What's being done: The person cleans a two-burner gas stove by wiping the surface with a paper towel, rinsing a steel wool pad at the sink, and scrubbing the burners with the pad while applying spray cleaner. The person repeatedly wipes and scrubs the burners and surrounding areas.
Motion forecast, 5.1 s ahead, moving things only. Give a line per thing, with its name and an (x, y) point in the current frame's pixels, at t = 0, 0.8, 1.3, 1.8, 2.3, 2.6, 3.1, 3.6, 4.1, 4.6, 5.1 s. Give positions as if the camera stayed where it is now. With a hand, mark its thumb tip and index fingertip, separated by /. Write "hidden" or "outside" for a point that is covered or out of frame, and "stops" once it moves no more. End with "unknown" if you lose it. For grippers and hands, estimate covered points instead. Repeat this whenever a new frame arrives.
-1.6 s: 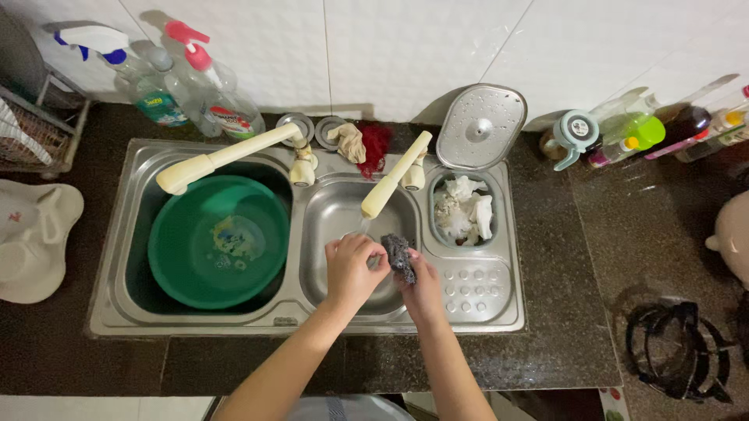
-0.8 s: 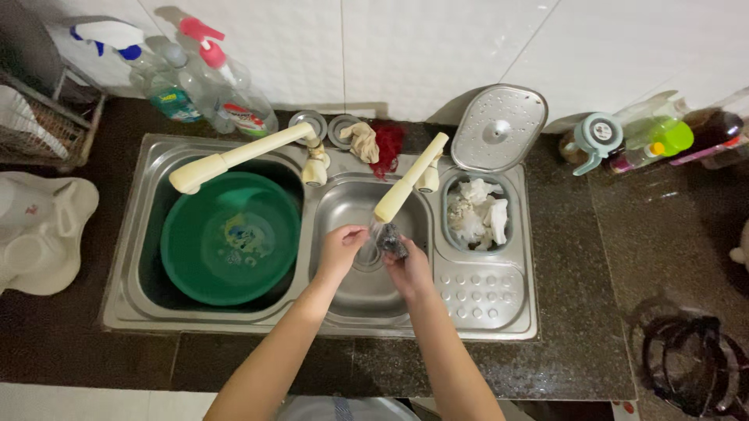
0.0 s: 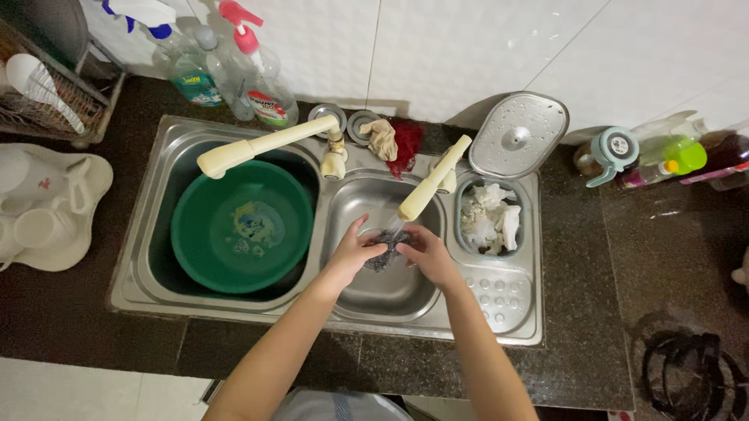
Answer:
steel wool pad: (383, 249) (375, 267) (371, 248) (367, 232) (371, 242) (399, 239) (406, 229) (389, 283) (378, 268) (364, 233) (381, 251)
left hand: (383, 247)/(367, 215) (356, 289)/(349, 249) (360, 291)/(349, 259) (357, 290)/(345, 256) (355, 286)/(346, 258) (353, 281)/(347, 257) (349, 280)/(342, 263) (350, 275)/(342, 267) (350, 275)/(342, 265) (372, 242)/(363, 219) (370, 225)/(387, 227)
right hand: (400, 246)/(402, 229) (381, 254)/(387, 258) (374, 243)/(383, 241) (381, 231)/(382, 234) (385, 252)/(385, 238) (404, 252)/(407, 241) (414, 244)/(416, 233) (393, 265)/(397, 263) (381, 259)/(389, 254) (375, 232)/(375, 228) (398, 233)/(396, 226)

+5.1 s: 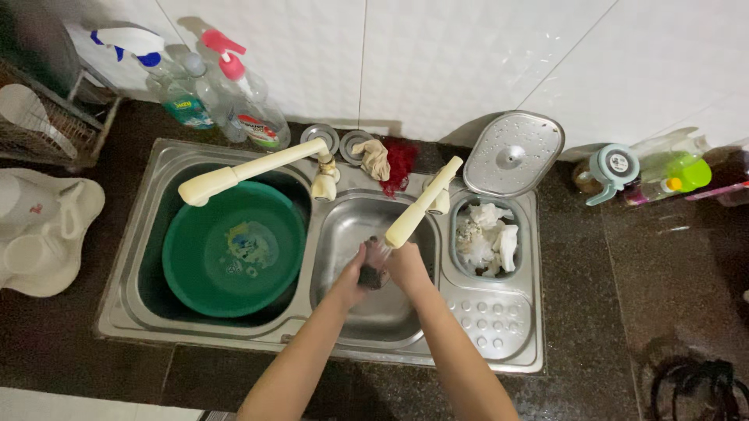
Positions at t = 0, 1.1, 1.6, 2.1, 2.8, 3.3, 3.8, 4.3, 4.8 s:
steel wool pad: (371, 272) (376, 261) (367, 251) (369, 255) (386, 324) (397, 337) (387, 322) (371, 359) outside
spray bottle with white and blue trigger: (174, 94) (174, 94) (174, 94) (174, 94) (147, 92) (115, 117) (25, 287) outside outside
left hand: (359, 246)/(377, 248) (368, 240)/(385, 241) (363, 240)/(360, 236) (287, 237)/(292, 235) (217, 103)/(157, 81) (183, 101)/(123, 79) (134, 236)/(90, 216) (225, 338)/(223, 315) outside
right hand: (385, 255)/(383, 247) (447, 200)/(431, 200) (387, 242)/(390, 228) (376, 258)/(369, 241) (377, 316)/(392, 304) (389, 331)/(403, 318) (379, 317)/(392, 303) (368, 370)/(383, 355) outside

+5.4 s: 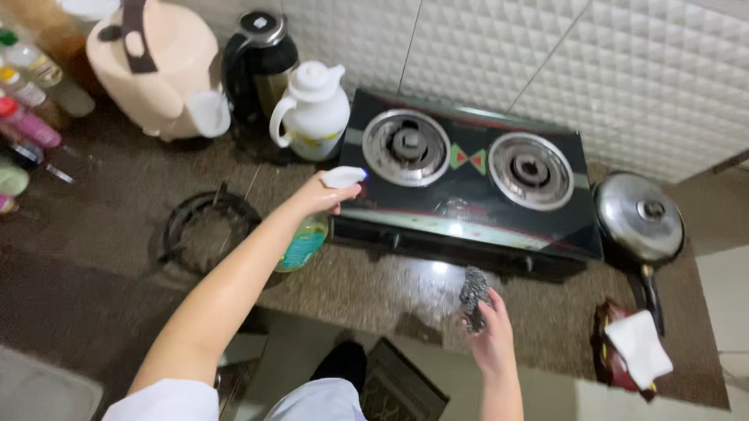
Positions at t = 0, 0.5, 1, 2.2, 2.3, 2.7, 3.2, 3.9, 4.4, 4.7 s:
steel wool pad: (474, 297) (476, 228) (452, 196) (448, 185) (447, 184) (396, 163) (367, 152) (363, 144) (362, 140) (380, 162)
spray bottle with white and blue trigger: (309, 229) (326, 181) (329, 166) (318, 167) (317, 166) (319, 164) (300, 177) (296, 181) stops
left hand: (359, 188)/(361, 181) (368, 160)/(357, 166) (364, 163)/(355, 162) (363, 159)/(357, 158) (363, 158)/(356, 156) (348, 158)/(339, 147) (336, 165)/(334, 152) stops
right hand: (481, 301)/(482, 285) (484, 231)/(486, 220) (453, 199)/(458, 189) (450, 190)/(455, 179) (447, 190)/(453, 178) (392, 172)/(392, 154) (371, 155)/(363, 143) (366, 146)/(360, 141) (359, 141)/(358, 138) (379, 167)/(376, 164)

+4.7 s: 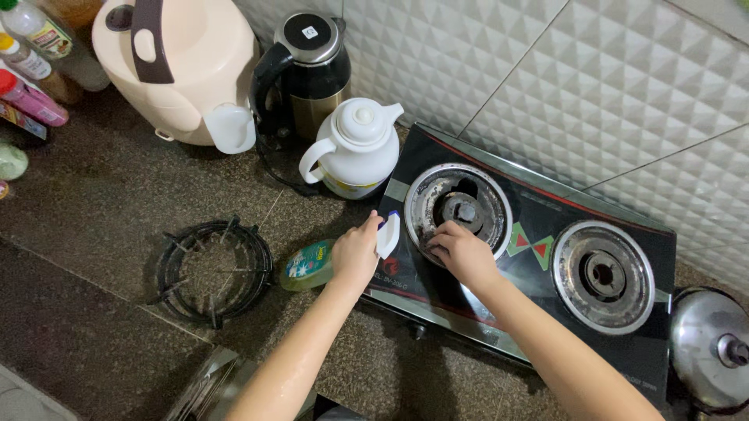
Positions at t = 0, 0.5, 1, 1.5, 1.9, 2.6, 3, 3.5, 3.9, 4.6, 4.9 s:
steel wool pad: (434, 244) (431, 242) (421, 235) (446, 173) (415, 223) (431, 185) (424, 237) (433, 245) (422, 231) (540, 284) (544, 301)
spray bottle with white and blue trigger: (325, 258) (325, 259) (327, 259) (328, 257) (326, 256) (328, 256) (330, 254) (331, 253) (331, 256) (364, 271) (388, 267)
left hand: (374, 238)/(378, 219) (375, 242)/(380, 218) (375, 243)/(379, 221) (374, 247)/(381, 223) (375, 242)/(381, 222) (376, 241)/(382, 220) (377, 242)/(383, 219) (379, 245)/(386, 221) (380, 245)/(385, 221) (422, 278)/(421, 262) (455, 277)/(452, 269)
right hand: (432, 251)/(429, 246) (431, 247)/(427, 242) (424, 239)/(421, 235) (444, 176)/(443, 173) (419, 222)/(416, 220) (433, 184)/(431, 180) (428, 242)/(428, 237) (430, 249)/(430, 245) (429, 228)/(427, 227) (538, 284)/(544, 278) (541, 301)/(546, 293)

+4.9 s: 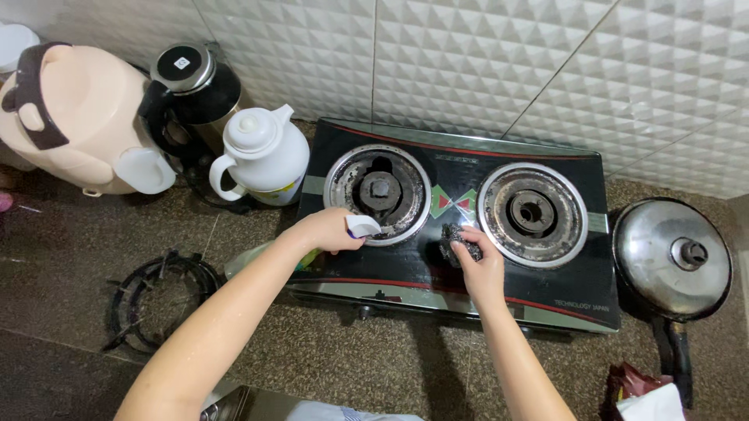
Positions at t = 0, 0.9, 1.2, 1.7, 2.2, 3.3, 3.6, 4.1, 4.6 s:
steel wool pad: (459, 244) (411, 223) (386, 223) (387, 221) (346, 227) (346, 221) (322, 185) (410, 180) (406, 204)
spray bottle with white and blue trigger: (295, 251) (279, 249) (262, 250) (253, 253) stops
left hand: (362, 244)/(363, 238) (352, 245)/(348, 235) (313, 244)/(306, 220) (302, 243)/(301, 215) (301, 243)/(302, 214) (305, 239)/(301, 214) (304, 238)/(301, 212) (311, 240)/(303, 212) (312, 240)/(305, 214)
right hand: (455, 245)/(460, 237) (413, 239)/(411, 229) (390, 230)/(384, 227) (401, 228)/(396, 229) (353, 232)/(342, 222) (359, 230)/(352, 224) (326, 192)/(324, 183) (414, 185)/(410, 180) (415, 208)/(413, 205)

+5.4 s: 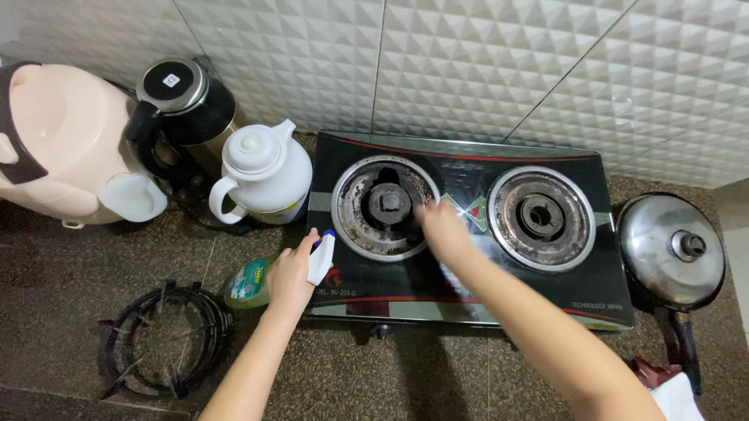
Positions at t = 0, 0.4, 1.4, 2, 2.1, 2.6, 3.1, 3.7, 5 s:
steel wool pad: (419, 218) (414, 174) (481, 295) (497, 303) (492, 297) (422, 218) (413, 229) (413, 231) (409, 166)
spray bottle with white and blue trigger: (263, 278) (265, 275) (356, 239) (370, 239) (367, 242) (282, 257) (267, 268) (266, 275) (268, 274)
left hand: (328, 264)/(316, 235) (316, 269)/(320, 236) (412, 224)/(411, 222) (424, 223)/(418, 223) (425, 223)/(418, 223) (326, 240)/(318, 226) (315, 252)/(315, 222) (315, 256)/(316, 228) (316, 254)/(315, 222)
right hand: (426, 222)/(423, 219) (416, 181)/(413, 175) (479, 291)/(484, 281) (495, 299)/(502, 289) (488, 294)/(497, 284) (426, 221)/(420, 218) (422, 228)/(415, 224) (425, 233)/(420, 228) (412, 174)/(412, 170)

